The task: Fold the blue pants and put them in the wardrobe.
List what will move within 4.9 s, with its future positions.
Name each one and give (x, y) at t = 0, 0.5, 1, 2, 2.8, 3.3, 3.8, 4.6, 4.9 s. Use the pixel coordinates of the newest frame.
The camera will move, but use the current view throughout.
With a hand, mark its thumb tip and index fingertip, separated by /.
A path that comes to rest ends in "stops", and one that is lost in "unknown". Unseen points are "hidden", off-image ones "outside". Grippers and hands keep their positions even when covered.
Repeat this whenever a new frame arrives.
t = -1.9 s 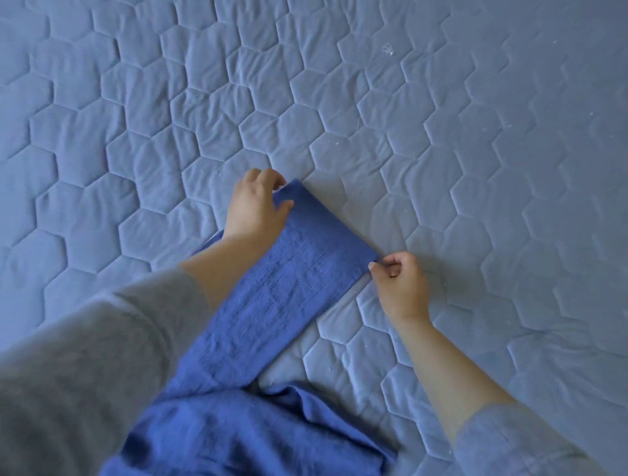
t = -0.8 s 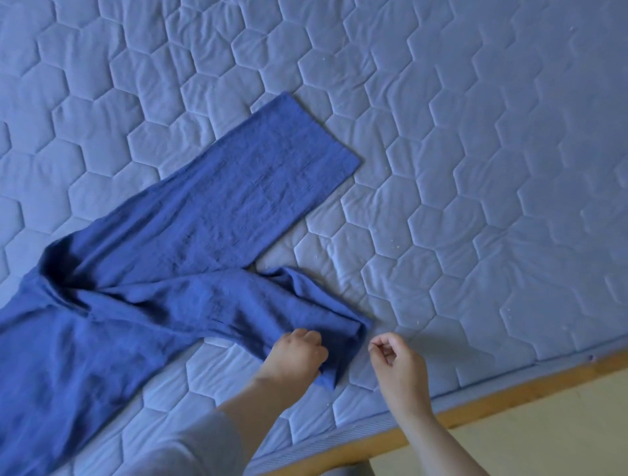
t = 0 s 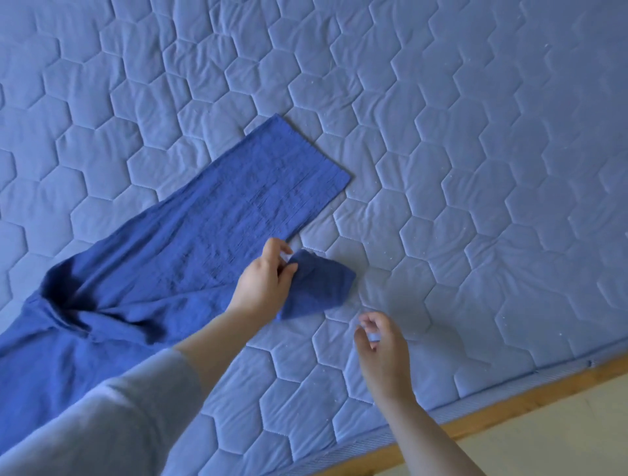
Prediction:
blue pants: (147, 290) (173, 257) (222, 283) (224, 251) (224, 254) (233, 250) (221, 257) (143, 318) (127, 322)
left hand: (289, 262)/(287, 255) (297, 243)/(299, 242) (284, 148)/(285, 153) (259, 123)/(264, 125) (280, 163)/(284, 146) (276, 128)/(273, 126) (254, 139)/(245, 125) (78, 276)/(79, 270) (44, 262)/(42, 260)
right hand: (360, 328)/(358, 320) (342, 268)/(337, 272) (341, 198)/(356, 201) (316, 165)/(328, 179) (330, 178)/(334, 186) (346, 181)/(349, 189) (330, 182)/(342, 165) (132, 240)/(128, 234) (132, 227)/(139, 229)

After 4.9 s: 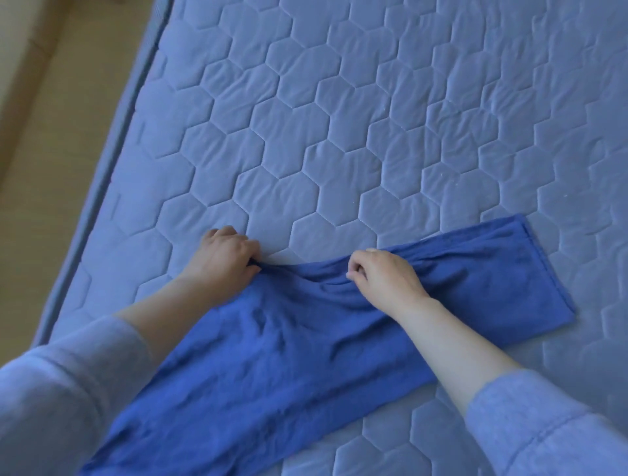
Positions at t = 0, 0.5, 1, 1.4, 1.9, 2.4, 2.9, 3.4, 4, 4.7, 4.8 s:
blue pants: (299, 353) (304, 345) (305, 346) (318, 339) (340, 331) (308, 340) (299, 353) (260, 372) (303, 362) (400, 319) (390, 316)
left hand: (257, 260)/(252, 256) (260, 252)/(250, 252) (244, 264)/(240, 250) (269, 257)/(261, 249) (297, 243)/(293, 247) (252, 281)/(251, 264) (103, 421)/(93, 403) (96, 441)/(74, 436) (217, 399)/(200, 395) (346, 331)/(351, 324) (334, 336)/(336, 326)
right hand: (350, 266)/(354, 270) (357, 251)/(359, 252) (413, 258)/(401, 240) (452, 248)/(443, 232) (485, 227)/(478, 226) (377, 278)/(373, 254) (210, 386)/(208, 360) (203, 392)/(218, 351) (342, 381)/(335, 359) (417, 336)/(434, 314) (404, 332)/(424, 309)

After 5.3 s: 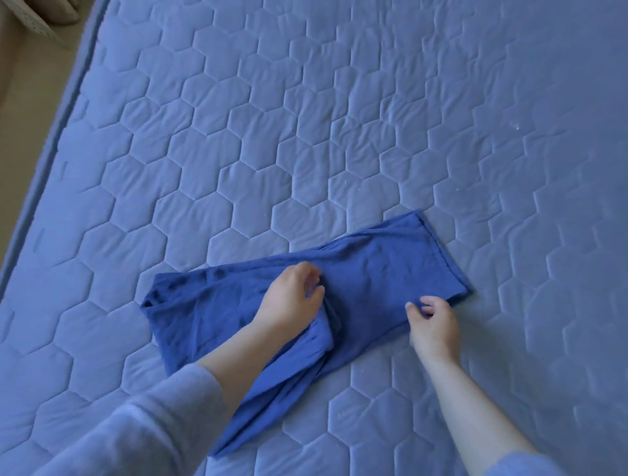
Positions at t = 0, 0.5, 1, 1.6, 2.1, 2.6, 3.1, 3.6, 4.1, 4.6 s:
blue pants: (329, 299) (351, 312) (371, 306) (287, 348) (235, 357) (247, 349) (240, 352) (240, 356) outside hidden
left hand: (315, 286)/(318, 279) (397, 242)/(382, 215) (422, 221)/(419, 212) (310, 228)/(303, 230) (182, 283)/(192, 291) (179, 326)/(171, 308) (207, 354)/(171, 352) (195, 371)/(196, 364) (53, 453)/(67, 420) unknown
right hand: (409, 304)/(421, 300) (444, 287)/(446, 298) (458, 291)/(462, 307) (382, 325)/(380, 324) (231, 389)/(231, 387) (216, 417)/(216, 405) (303, 324)/(325, 302) (304, 329)/(317, 332) (340, 372)/(371, 392) unknown

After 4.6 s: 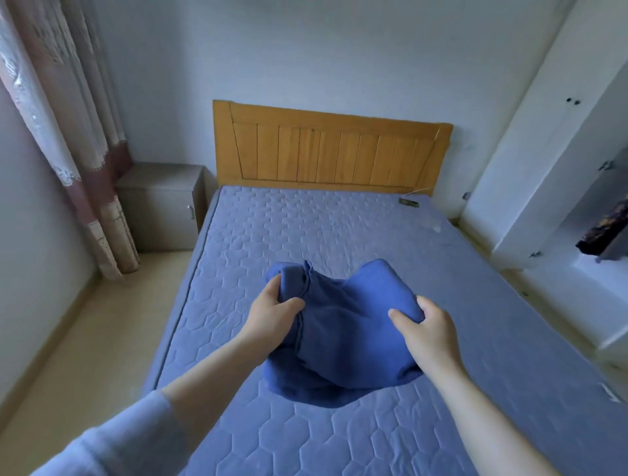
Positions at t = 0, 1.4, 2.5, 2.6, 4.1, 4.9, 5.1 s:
blue pants: (343, 334) hidden hidden hidden outside outside outside

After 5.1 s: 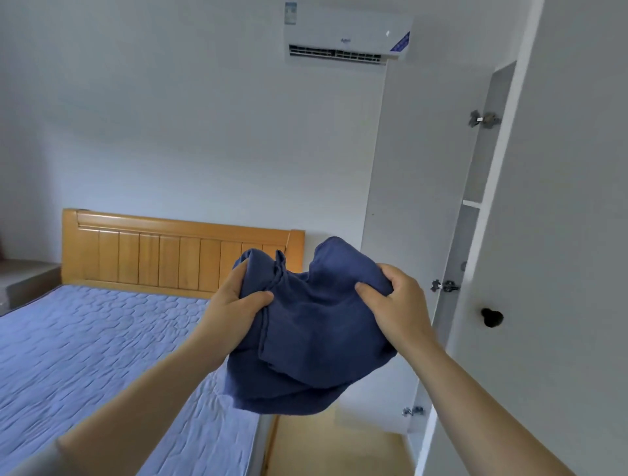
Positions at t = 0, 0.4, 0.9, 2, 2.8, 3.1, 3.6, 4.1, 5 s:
blue pants: (310, 328) (298, 272) (336, 240) (485, 208) (587, 188) (627, 181) outside outside outside
left hand: (269, 291)/(270, 262) (270, 246)/(271, 228) (319, 219)/(319, 205) (471, 191)/(478, 175) (575, 171)/(584, 154) (612, 163)/(621, 144) outside outside outside
right hand: (362, 284)/(360, 281) (330, 240)/(329, 239) (362, 216)/(362, 217) (518, 185)/(524, 183) outside outside outside outside outside

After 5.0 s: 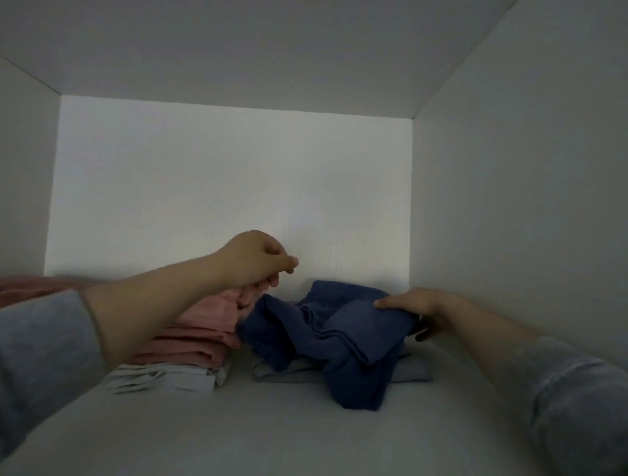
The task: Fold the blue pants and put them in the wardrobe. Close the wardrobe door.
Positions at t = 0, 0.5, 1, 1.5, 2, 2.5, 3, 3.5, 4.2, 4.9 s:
blue pants: (334, 334) (337, 340) (340, 333) (350, 294) (336, 333) (335, 338) (335, 331) (326, 326) (333, 336) (333, 336)
left hand: (298, 259)/(289, 273) (323, 282)/(307, 297) (323, 286)/(320, 297) (307, 219)/(310, 212) (299, 294)/(295, 287) (281, 298)/(292, 293) (309, 287)/(305, 273) (303, 351)/(284, 366) (270, 434)/(276, 402) unknown
right hand: (372, 304)/(393, 310) (365, 310)/(378, 310) (375, 287)/(378, 259) (392, 226)/(396, 189) (361, 296)/(364, 266) (365, 304)/(367, 293) (349, 291)/(357, 277) (345, 365)/(350, 331) (390, 459)/(374, 415) unknown

